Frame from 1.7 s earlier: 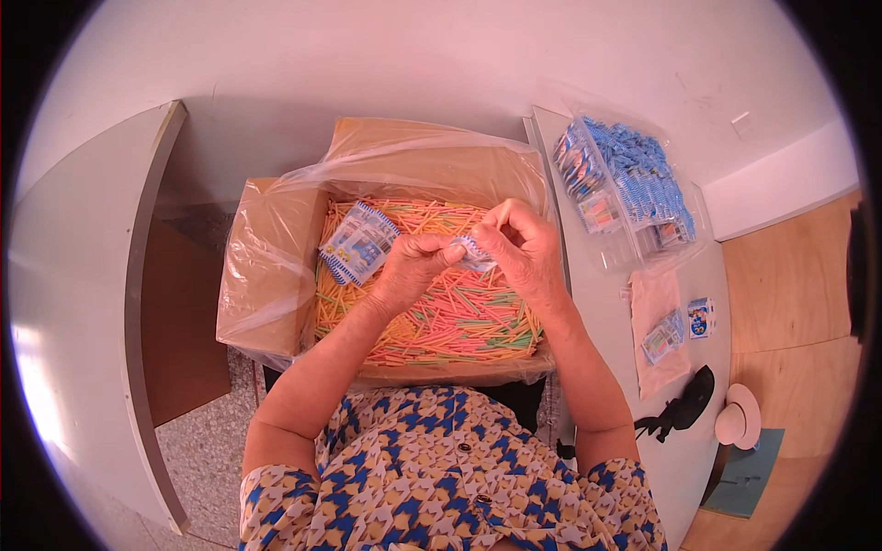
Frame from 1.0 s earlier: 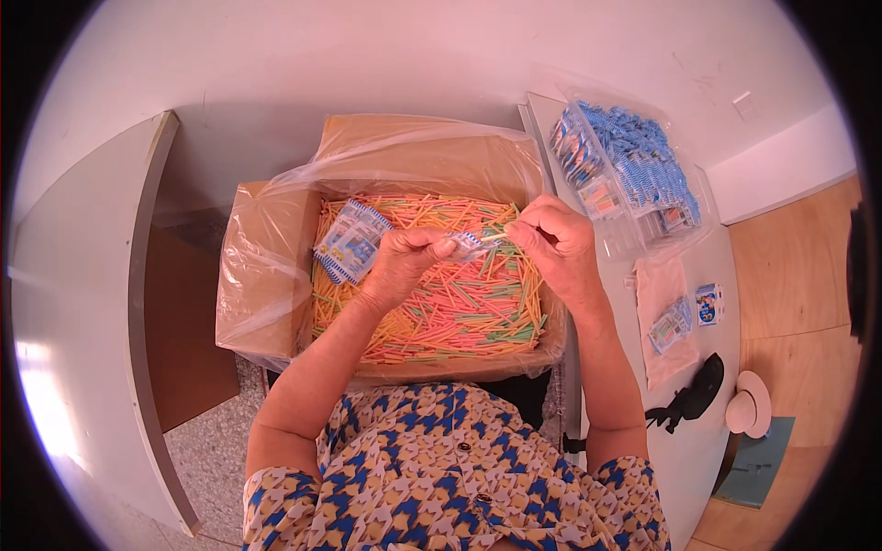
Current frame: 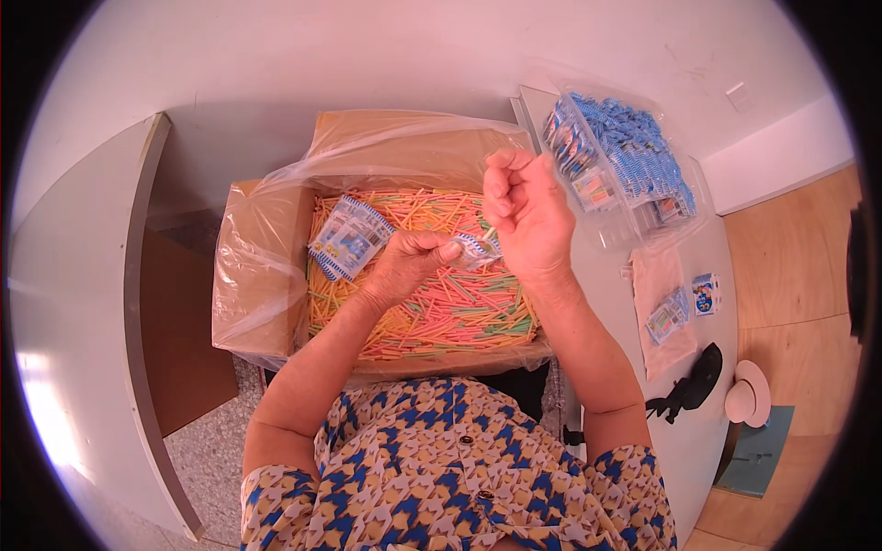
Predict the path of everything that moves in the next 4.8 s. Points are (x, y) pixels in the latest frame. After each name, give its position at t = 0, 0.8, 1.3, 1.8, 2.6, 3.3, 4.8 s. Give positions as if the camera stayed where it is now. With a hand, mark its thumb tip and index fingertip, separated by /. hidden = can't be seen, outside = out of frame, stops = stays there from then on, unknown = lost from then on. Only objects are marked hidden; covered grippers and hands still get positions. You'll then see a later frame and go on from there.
small blue-and-white candy packet: (474, 251) (463, 261) (667, 323) stops
small blue-and-white candy packet: (350, 237) (350, 237) (350, 237) (354, 234) (385, 215) (427, 229) (460, 273)
bunch of pink candy sticks: hidden hidden hidden hidden hidden (502, 218) (451, 231)
left hand: (458, 248)/(467, 248) (438, 249)/(445, 252) (340, 239)/(332, 209) (334, 237)/(327, 205) (372, 211)/(380, 207) (415, 229)/(420, 231) (450, 267)/(454, 260)
right hand: (544, 157)/(490, 164) (498, 257)/(497, 243) (683, 320)/(687, 311) (554, 286)/(552, 280) (468, 239)/(466, 237) (492, 219)/(494, 226) (443, 241)/(441, 236)

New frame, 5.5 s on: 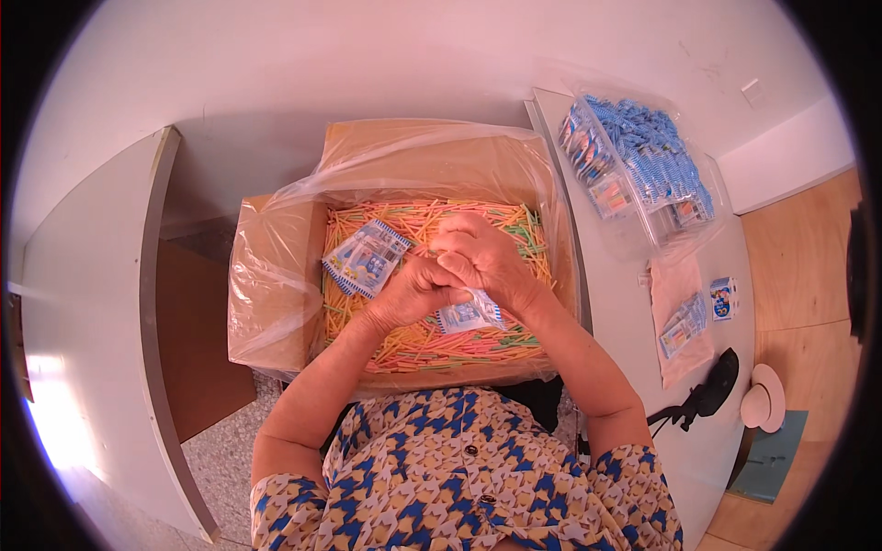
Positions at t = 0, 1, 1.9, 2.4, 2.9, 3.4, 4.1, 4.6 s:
small blue-and-white candy packet: (469, 311) (465, 289) (474, 293) (467, 286) (474, 296) (472, 286) (473, 277) (474, 287)
bunch of pink candy sticks: hidden hidden (499, 278) (488, 269) (498, 270) (488, 263) (500, 263) (498, 268)
left hand: (469, 296)/(471, 290) (460, 283)/(465, 286) (465, 290)/(471, 285) (462, 279)/(465, 274) (463, 287)/(469, 282) (462, 272)/(469, 270) (461, 267)/(469, 263) (461, 280)/(468, 276)
right hand: (440, 264)/(448, 243) (498, 260)/(505, 271) (488, 245)/(499, 262) (481, 242)/(503, 251) (486, 228)/(512, 244) (465, 251)/(490, 245) (496, 239)/(503, 232) (482, 235)/(500, 229)

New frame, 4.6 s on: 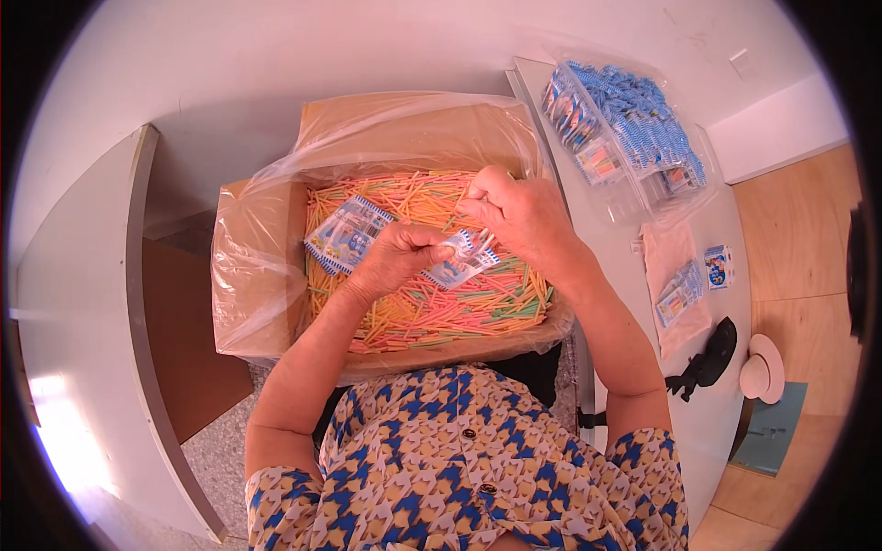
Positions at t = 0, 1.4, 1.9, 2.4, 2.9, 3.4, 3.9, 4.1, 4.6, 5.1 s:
small blue-and-white candy packet: (460, 259) (420, 228) (444, 227) (454, 239) (557, 280) (682, 302) stops
small blue-and-white candy packet: (347, 234) (347, 234) (347, 234) (347, 234) (347, 234) (347, 234) (360, 224) (360, 212) (371, 219) (375, 219)
bunch of pink candy sticks: (484, 237) hidden (507, 193) hidden hidden hidden hidden hidden hidden hidden
left hand: (447, 253)/(454, 248) (413, 221)/(425, 205) (428, 227)/(439, 224) (439, 231)/(450, 239) (438, 258)/(445, 247) (343, 238)/(339, 211) (332, 215)/(335, 204) (338, 207)/(336, 202) (357, 226)/(352, 227) (357, 220)/(343, 232)
right hand: (464, 204)/(484, 196) (412, 240)/(406, 229) (511, 188)/(517, 172) (474, 215)/(477, 208) (573, 276)/(575, 256) (680, 290)/(688, 281) (480, 212)/(478, 212) (466, 209)/(463, 204) (470, 205)/(467, 199) (436, 204)/(440, 202)

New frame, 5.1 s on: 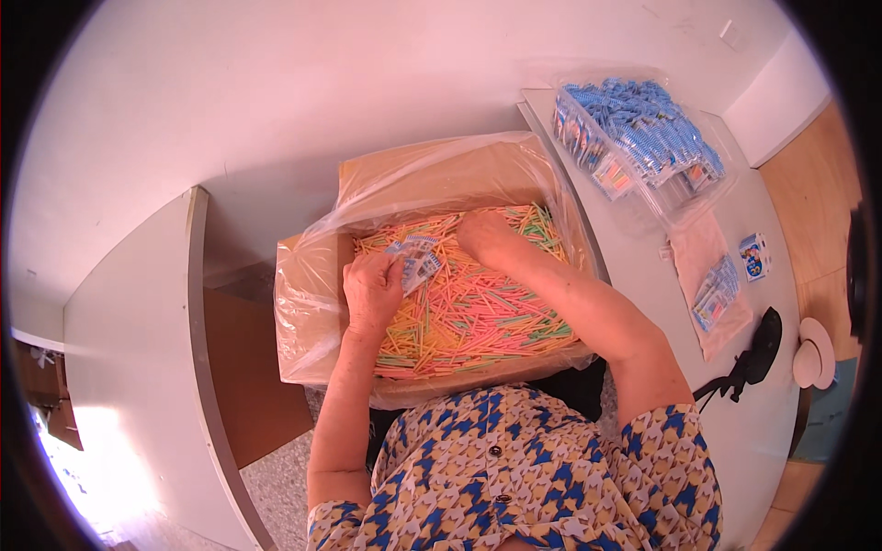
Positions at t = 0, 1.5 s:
small blue-and-white candy packet: (415, 260) (414, 293)
left hand: (399, 263)/(388, 274) (477, 272)/(479, 273)
right hand: (472, 241)/(475, 238) (497, 233)/(493, 258)

